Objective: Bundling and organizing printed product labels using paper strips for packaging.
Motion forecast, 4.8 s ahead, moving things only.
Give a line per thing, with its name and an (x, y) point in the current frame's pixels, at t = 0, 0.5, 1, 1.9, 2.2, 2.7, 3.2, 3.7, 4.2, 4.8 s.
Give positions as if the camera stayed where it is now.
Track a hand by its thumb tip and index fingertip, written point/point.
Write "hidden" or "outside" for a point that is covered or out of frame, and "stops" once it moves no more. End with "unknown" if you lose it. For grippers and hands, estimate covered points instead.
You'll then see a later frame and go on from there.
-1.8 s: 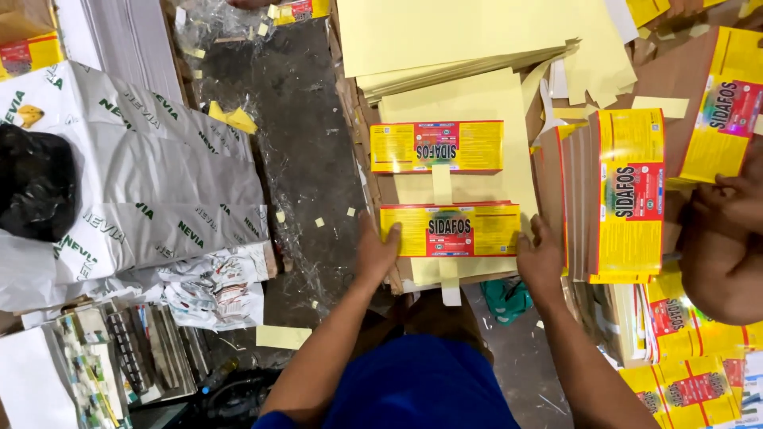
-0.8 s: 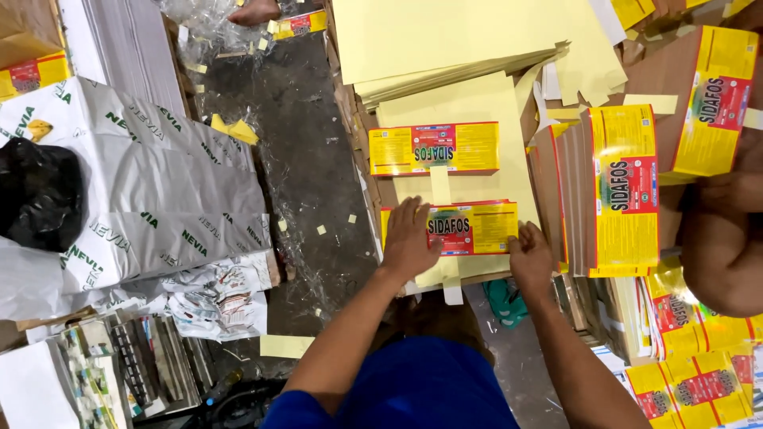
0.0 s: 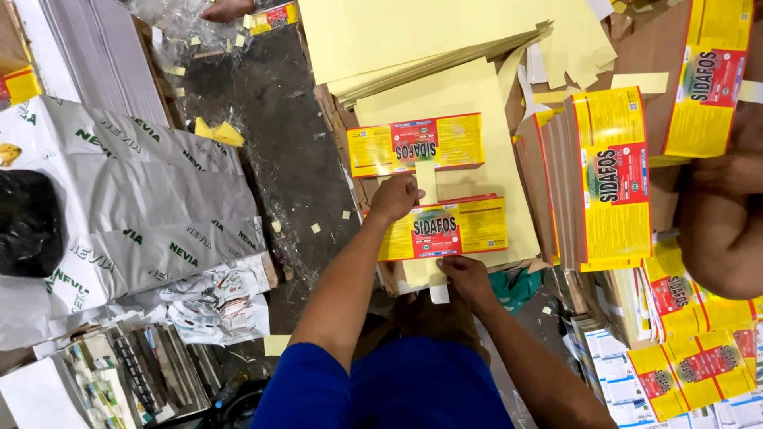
paper banding strip, pale yellow and white: (427, 189) (422, 186) (428, 193) (431, 226) (431, 227) (429, 230) (428, 229) (427, 230) (427, 235) (428, 228)
left hand: (423, 194)/(414, 195) (411, 232)/(413, 222) (426, 260)/(421, 239) (423, 257)/(424, 238) (419, 258)/(425, 243) (418, 259)/(423, 240) (427, 251)/(421, 246) (425, 241)/(419, 237) (429, 220)/(407, 226) (370, 220)/(384, 226)
right hand: (439, 263)/(439, 265) (466, 226)/(470, 220) (434, 187)/(437, 178) (465, 268)/(451, 254) (452, 289)/(436, 279) (442, 252)/(438, 244) (440, 241)/(442, 239) (434, 241)/(441, 236) (434, 223)/(448, 223) (499, 223)/(497, 222)

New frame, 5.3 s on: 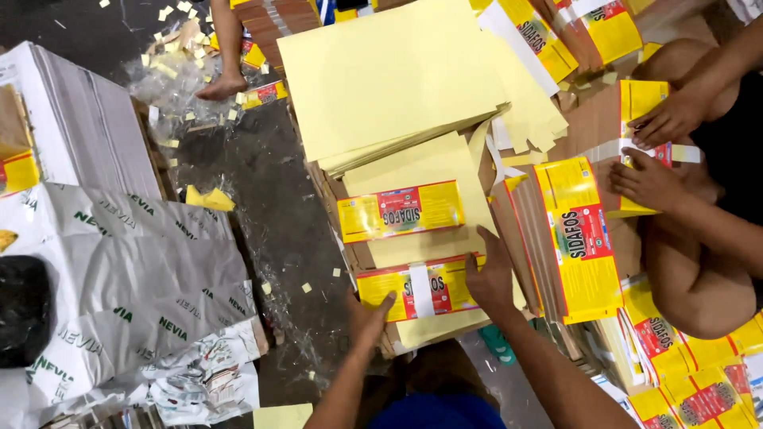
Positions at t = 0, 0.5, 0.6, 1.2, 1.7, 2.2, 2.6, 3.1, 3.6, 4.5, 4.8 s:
pale yellow paper strip: hidden hidden hidden hidden hidden hidden (472, 176) (418, 294) stops
left hand: (392, 294)/(352, 284) (430, 311)/(376, 269) (431, 313)/(376, 275) (439, 307)/(379, 274) (434, 299)/(378, 256) (433, 302)/(374, 260) (430, 298)/(373, 256) (404, 299)/(379, 261) (373, 277)/(348, 253) (397, 300)/(383, 263) (423, 323)/(415, 263)
right hand: (470, 250)/(484, 224) (514, 129)/(526, 123) (523, 126)/(533, 123) (494, 114)/(521, 108) (450, 95)/(463, 89) (501, 76)/(506, 75) (478, 213)/(484, 207) (430, 318)/(437, 310) (469, 308)/(480, 299) (466, 315)/(476, 310) (425, 329)/(428, 323)

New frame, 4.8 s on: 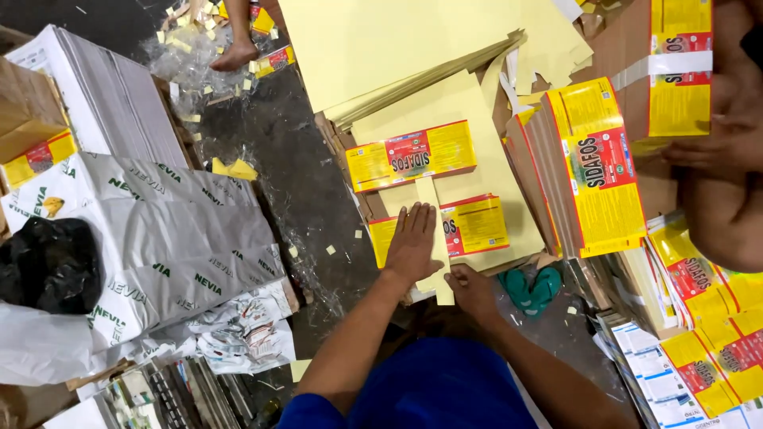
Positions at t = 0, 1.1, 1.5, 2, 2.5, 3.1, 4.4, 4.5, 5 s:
stack of yellow SIDAFOS labels: (410, 155) (404, 162) (404, 163) (402, 162) (403, 161) (406, 163) (389, 153) (381, 155) (324, 189)
left hand: (441, 267)/(431, 208) (408, 180)/(403, 165) (405, 180)/(397, 162) (407, 182)/(396, 165) (406, 179)/(397, 164) (408, 182)/(398, 165) (389, 151)/(380, 114) (378, 153)/(374, 107) (315, 189)/(304, 170)
right hand: (445, 276)/(449, 271) (467, 164)/(468, 153) (462, 166)/(459, 155) (436, 187)/(438, 155) (421, 196)/(425, 158) (447, 164)/(465, 149) (421, 152)/(426, 134) (403, 154)/(406, 131) (394, 203)/(423, 135)

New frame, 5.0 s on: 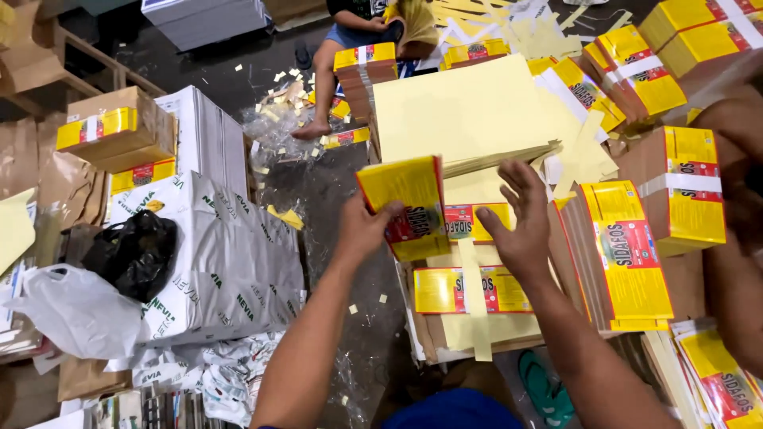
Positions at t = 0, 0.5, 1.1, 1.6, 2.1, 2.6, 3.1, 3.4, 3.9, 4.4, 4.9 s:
stack of yellow SIDAFOS labels: (405, 209) (442, 268) (470, 308) (487, 282) (481, 289) (463, 317) (446, 320) (445, 323) (441, 334) (440, 331) (453, 345)
left hand: (401, 206)/(393, 192) (406, 260)/(404, 249) (406, 280)/(414, 278) (428, 290)/(418, 274) (421, 288)/(417, 279) (382, 317)/(401, 308) (362, 321)/(380, 308) (363, 324)/(384, 312) (373, 331)/(392, 315) (375, 329)/(388, 316) (417, 345)/(348, 293)
right hand: (469, 219)/(502, 170) (493, 300)/(501, 282) (527, 318)/(529, 299) (532, 295)/(541, 276) (545, 282)/(545, 269) (540, 282)/(521, 276) (525, 286)/(502, 277) (527, 290)/(501, 278) (512, 302)/(480, 292) (505, 308)/(469, 304) (544, 313)/(516, 292)

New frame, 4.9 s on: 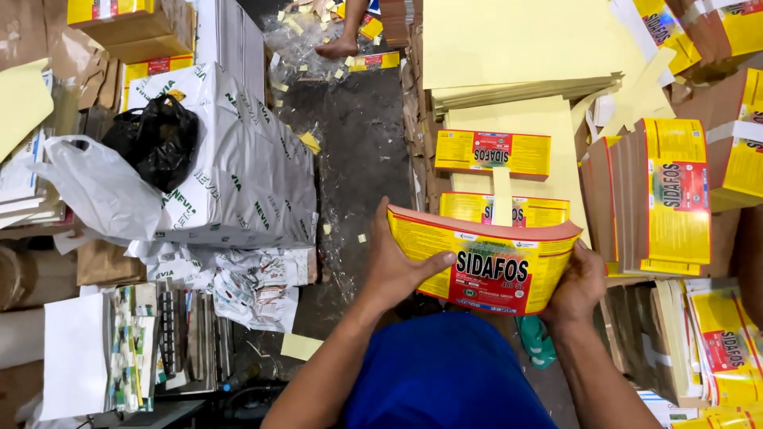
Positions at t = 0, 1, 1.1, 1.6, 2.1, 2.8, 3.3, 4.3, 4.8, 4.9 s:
stack of yellow SIDAFOS labels: (483, 262) (474, 270) (472, 268) (476, 272) (480, 277) (480, 280) (474, 285) (474, 264) stops
left hand: (449, 255)/(383, 200) (405, 256)/(419, 236) (410, 258)/(424, 244) (418, 248)/(445, 244) (425, 253)/(454, 247) (416, 255)/(444, 249) (421, 261)/(444, 251) (407, 247)/(428, 244) (411, 256)/(433, 249) (412, 253)/(437, 248)
right hand: (581, 241)/(553, 221) (572, 242)/(538, 233) (567, 244)/(530, 238) (529, 252)/(499, 244) (520, 262)/(488, 254) (533, 258)/(497, 246) (530, 265)/(498, 250) (537, 235)/(493, 226) (512, 249)/(480, 239) (496, 257)/(469, 247)

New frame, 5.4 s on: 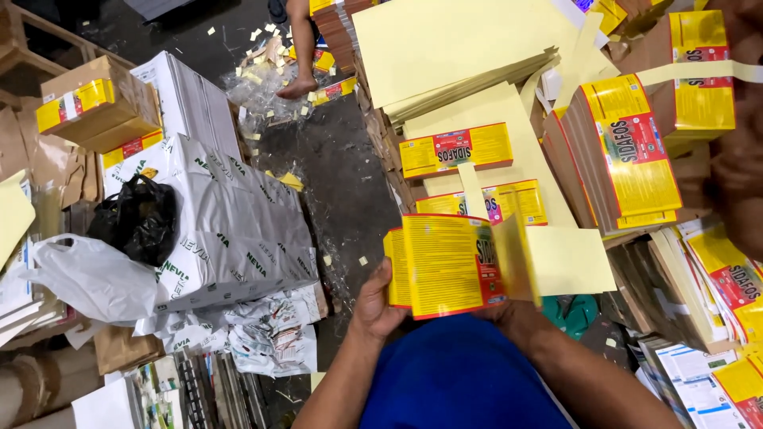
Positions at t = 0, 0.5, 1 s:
right hand: (471, 244)/(443, 244) (491, 236)/(447, 233) (466, 263)/(445, 246)

